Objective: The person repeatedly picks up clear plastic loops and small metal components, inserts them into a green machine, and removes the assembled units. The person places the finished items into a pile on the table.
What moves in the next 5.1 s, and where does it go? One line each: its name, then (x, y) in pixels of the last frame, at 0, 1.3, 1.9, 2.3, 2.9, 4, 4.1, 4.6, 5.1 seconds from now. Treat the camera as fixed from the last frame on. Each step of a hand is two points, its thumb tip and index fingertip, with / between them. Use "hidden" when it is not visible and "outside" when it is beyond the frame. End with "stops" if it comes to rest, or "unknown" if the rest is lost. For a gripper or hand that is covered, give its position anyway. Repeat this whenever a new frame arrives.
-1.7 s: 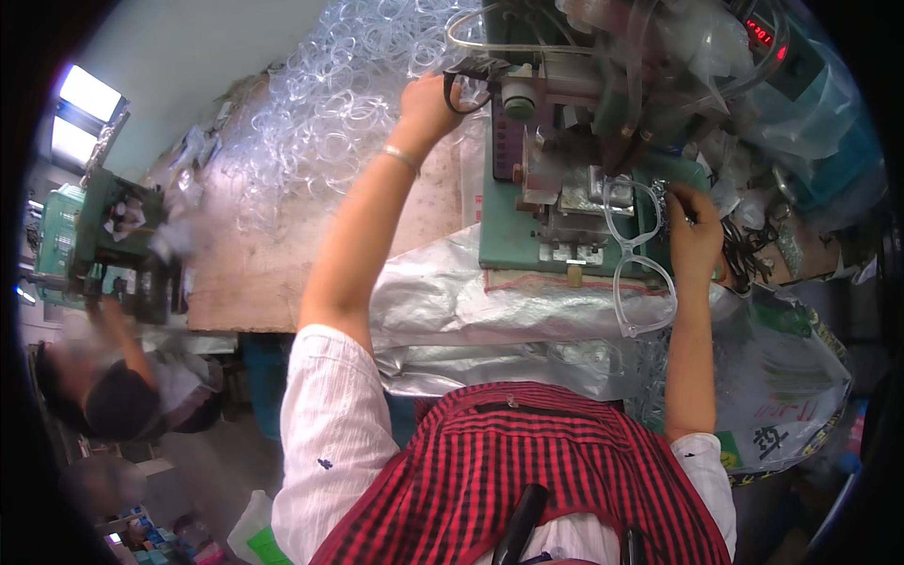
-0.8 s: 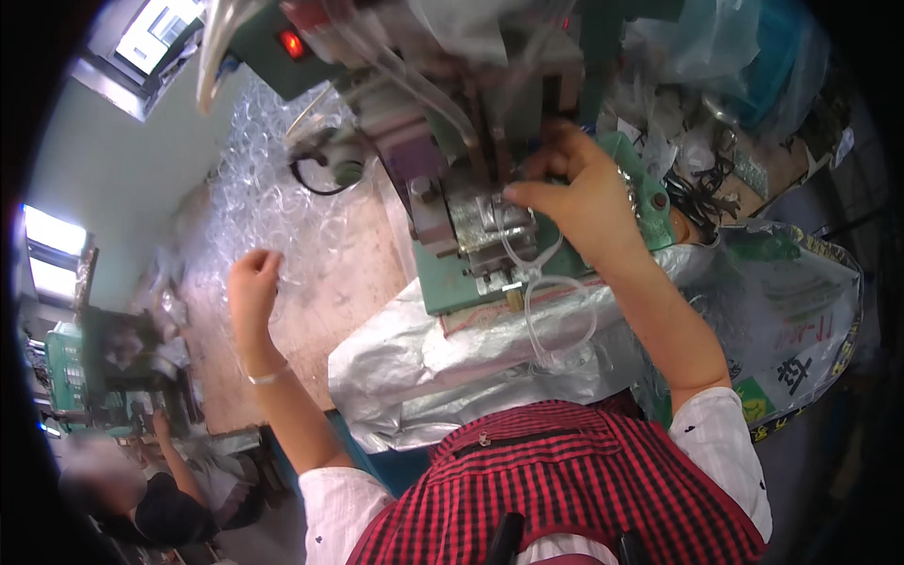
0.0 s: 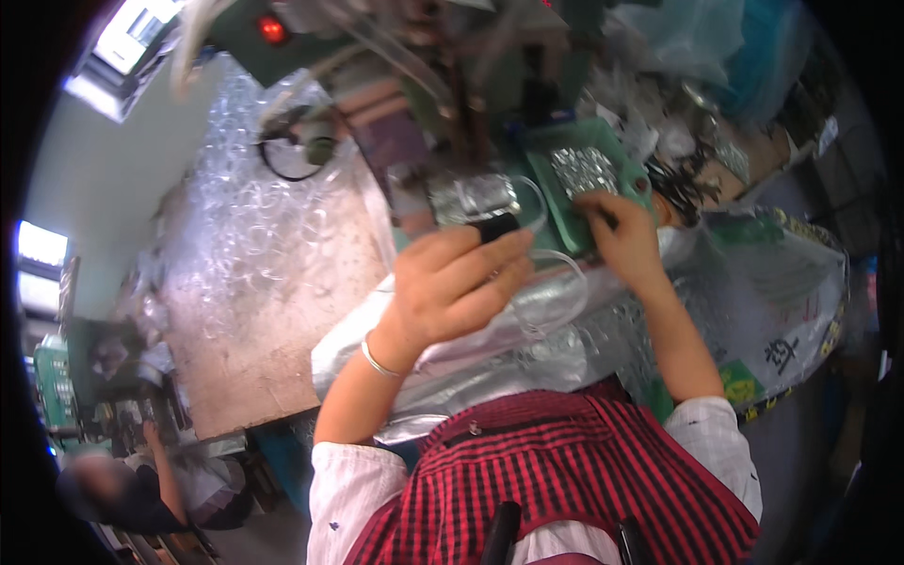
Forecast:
clear plastic eyeglass frame: hidden hidden (325, 254) (316, 151) (520, 254) (517, 256) (517, 256) (517, 256) hidden
clear plastic eyeglass frame: hidden hidden hidden hidden hidden (296, 273) (294, 247) (322, 255) (455, 258)
left hand: (510, 268)/(517, 262) (309, 184)/(305, 192) (321, 249)/(323, 247) (296, 167)/(279, 150) (504, 267)/(510, 265) (291, 267)/(287, 263) (287, 256)/(283, 249) (308, 255)/(306, 252) (452, 272)/(449, 276)
right hand: (597, 209)/(586, 193) (572, 174)/(570, 165) (495, 176)/(503, 126) (477, 177)/(483, 121) (601, 212)/(599, 196) (663, 239)/(665, 228) (632, 229)/(631, 212) (492, 176)/(503, 125) (528, 207)/(519, 150)

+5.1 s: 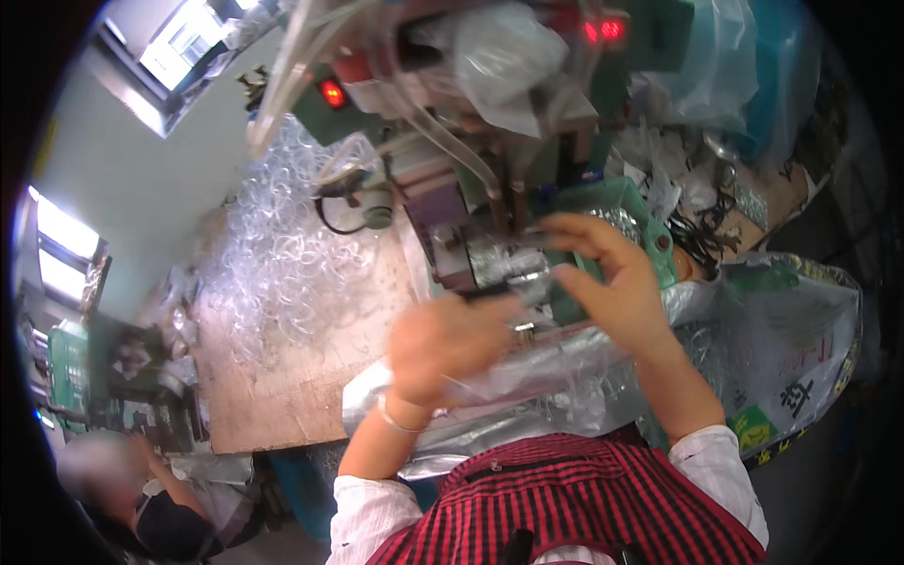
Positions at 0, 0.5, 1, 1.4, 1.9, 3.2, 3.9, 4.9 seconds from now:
clear plastic eyeglass frame: (501, 314) (563, 310) (554, 311) (554, 311) (554, 311) hidden hidden hidden
clear plastic eyeglass frame: hidden hidden hidden hidden hidden (366, 339) (556, 316) (592, 293)
left hand: (496, 325)/(494, 328) (554, 330)/(562, 320) outside/(665, 560) (527, 534)/(555, 472) (376, 267)/(334, 251) (354, 325)/(339, 315) (531, 335)/(533, 335) (331, 269)/(320, 265)
right hand: (566, 268)/(561, 214) (646, 263)/(648, 246) (634, 252)/(636, 244) (630, 250)/(635, 237) (618, 232)/(618, 224) (522, 242)/(542, 198) (586, 249)/(582, 195) (629, 230)/(626, 218)

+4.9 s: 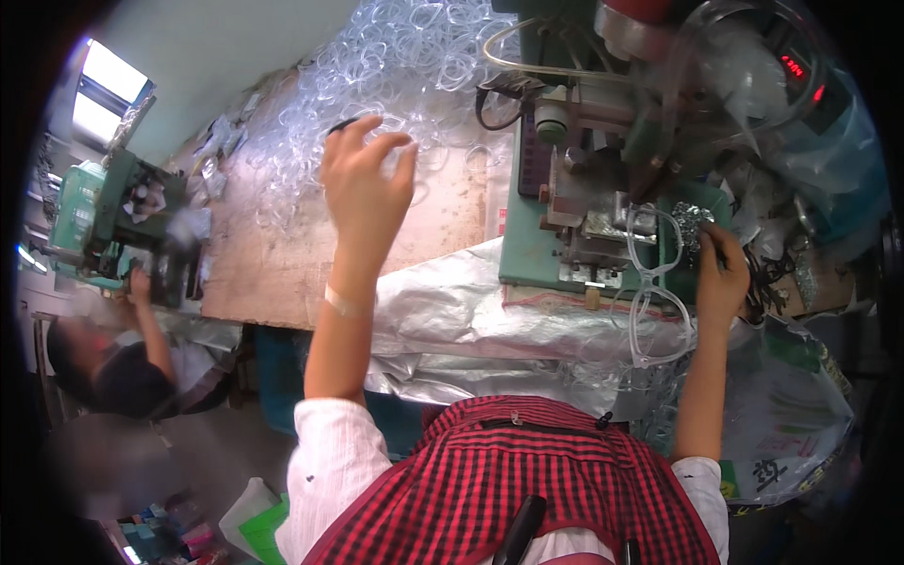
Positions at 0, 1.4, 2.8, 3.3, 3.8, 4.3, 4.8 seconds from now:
clear plastic eyeglass frame: hidden (550, 95) (648, 280) (648, 280) (648, 280) hidden hidden
clear plastic eyeglass frame: hidden hidden hidden (433, 137) (442, 182) (558, 254) (643, 280)
left hand: (407, 154)/(396, 146) (530, 119)/(517, 101) (452, 142)/(436, 131) (439, 144)/(432, 131) (425, 186)/(427, 180) (581, 241)/(580, 247) (625, 282)/(640, 284)
right hand: (706, 237)/(707, 225) (643, 215)/(671, 157) (720, 239)/(721, 224) (721, 298)/(725, 287) (644, 201)/(667, 161) (670, 239)/(675, 206) (695, 268)/(699, 265)

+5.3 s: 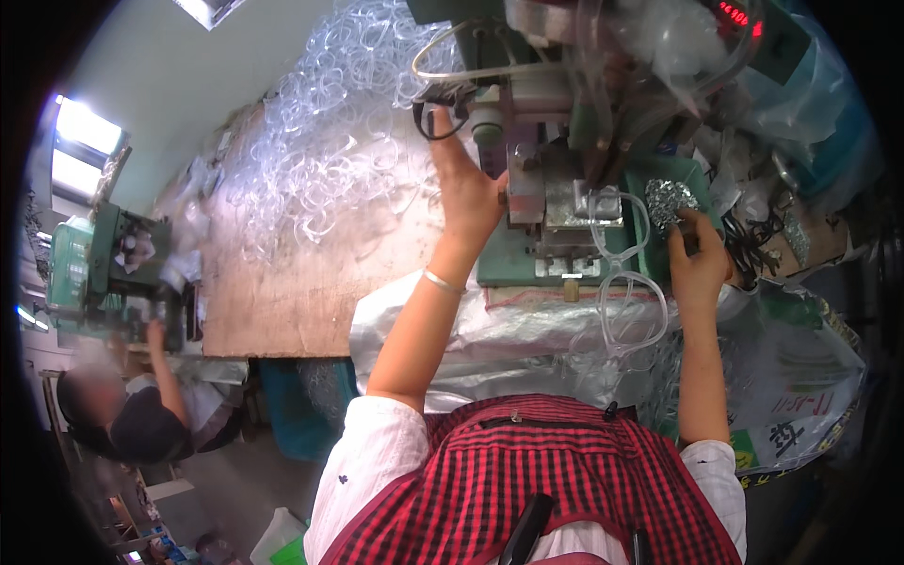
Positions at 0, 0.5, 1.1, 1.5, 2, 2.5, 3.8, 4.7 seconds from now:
clear plastic eyeglass frame: hidden hidden hidden (414, 163) (443, 104) (597, 289) (618, 265) (618, 265)
left hand: (504, 160)/(451, 113) (513, 153)/(466, 105) (448, 164)/(433, 143) (412, 166)/(411, 163) (477, 115)/(460, 98) (573, 271)/(596, 298) (413, 158)/(415, 154) (406, 199)/(403, 198)
right hand: (673, 229)/(677, 221) (686, 226)/(688, 215) (621, 182)/(632, 148) (588, 182)/(610, 129) (591, 179)/(609, 129) (654, 234)/(655, 202) (686, 213)/(686, 203) (608, 189)/(626, 143)

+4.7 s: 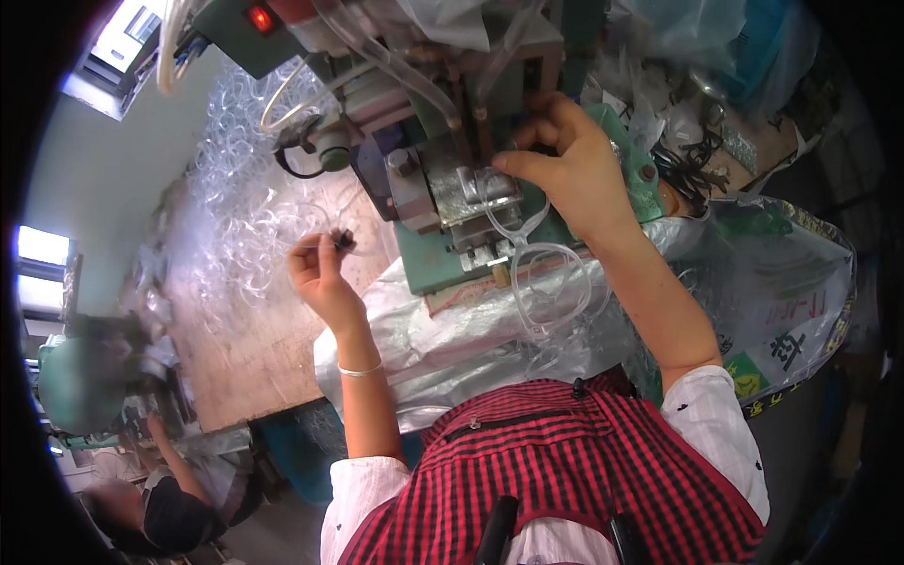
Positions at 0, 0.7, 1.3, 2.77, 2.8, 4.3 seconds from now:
clear plastic eyeglass frame: (328, 237) (523, 241) (562, 232) hidden hidden hidden
clear plastic eyeglass frame: hidden hidden hidden (305, 178) (315, 150) (522, 241)
left hand: (320, 237)/(317, 237) (507, 254)/(509, 256) (403, 183)/(327, 155) (264, 217)/(253, 210) (272, 184)/(256, 181) (268, 206)/(270, 198)
right hand: (501, 165)/(510, 111) (612, 144)/(618, 111) (599, 193)/(602, 189) (486, 159)/(497, 100) (483, 158)/(493, 99) (603, 158)/(596, 147)

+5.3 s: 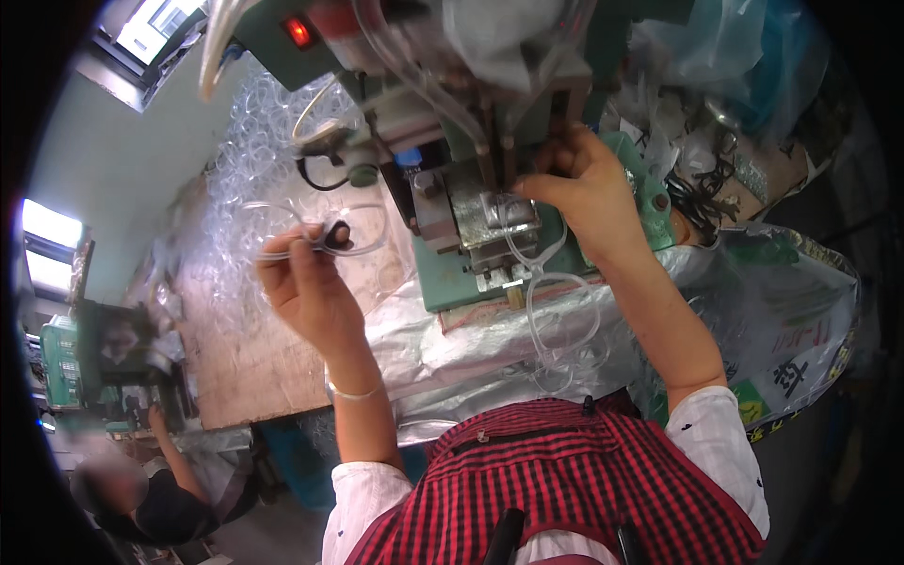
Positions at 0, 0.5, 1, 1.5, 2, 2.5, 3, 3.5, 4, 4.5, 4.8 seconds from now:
clear plastic eyeglass frame: (314, 234) (537, 275) (537, 267) (535, 265) (535, 265) (535, 265) hidden hidden hidden hidden hidden
clear plastic eyeglass frame: hidden hidden hidden hidden (291, 234) (340, 248) (396, 203) (544, 262) stops
clear plastic eyeglass frame: hidden hidden hidden hidden hidden hidden hidden hidden (349, 281) (385, 266) (341, 234)
left hand: (306, 246)/(304, 239) (512, 289)/(518, 296) (529, 280)/(532, 277) (292, 259)/(282, 268) (288, 232)/(287, 238) (332, 246)/(332, 244) (349, 223)/(345, 215) (528, 276)/(536, 274) (332, 287)/(329, 283) (387, 278)/(381, 261) (349, 240)/(348, 241)
right hand: (515, 191)/(525, 134) (608, 222)/(594, 203) (613, 224)/(616, 214) (610, 196)/(609, 186) (669, 235)/(669, 225) (517, 190)/(528, 138) (523, 218)/(533, 146) (624, 221)/(624, 203) (625, 202)/(624, 189) (678, 239)/(679, 229) (630, 236)/(630, 211)

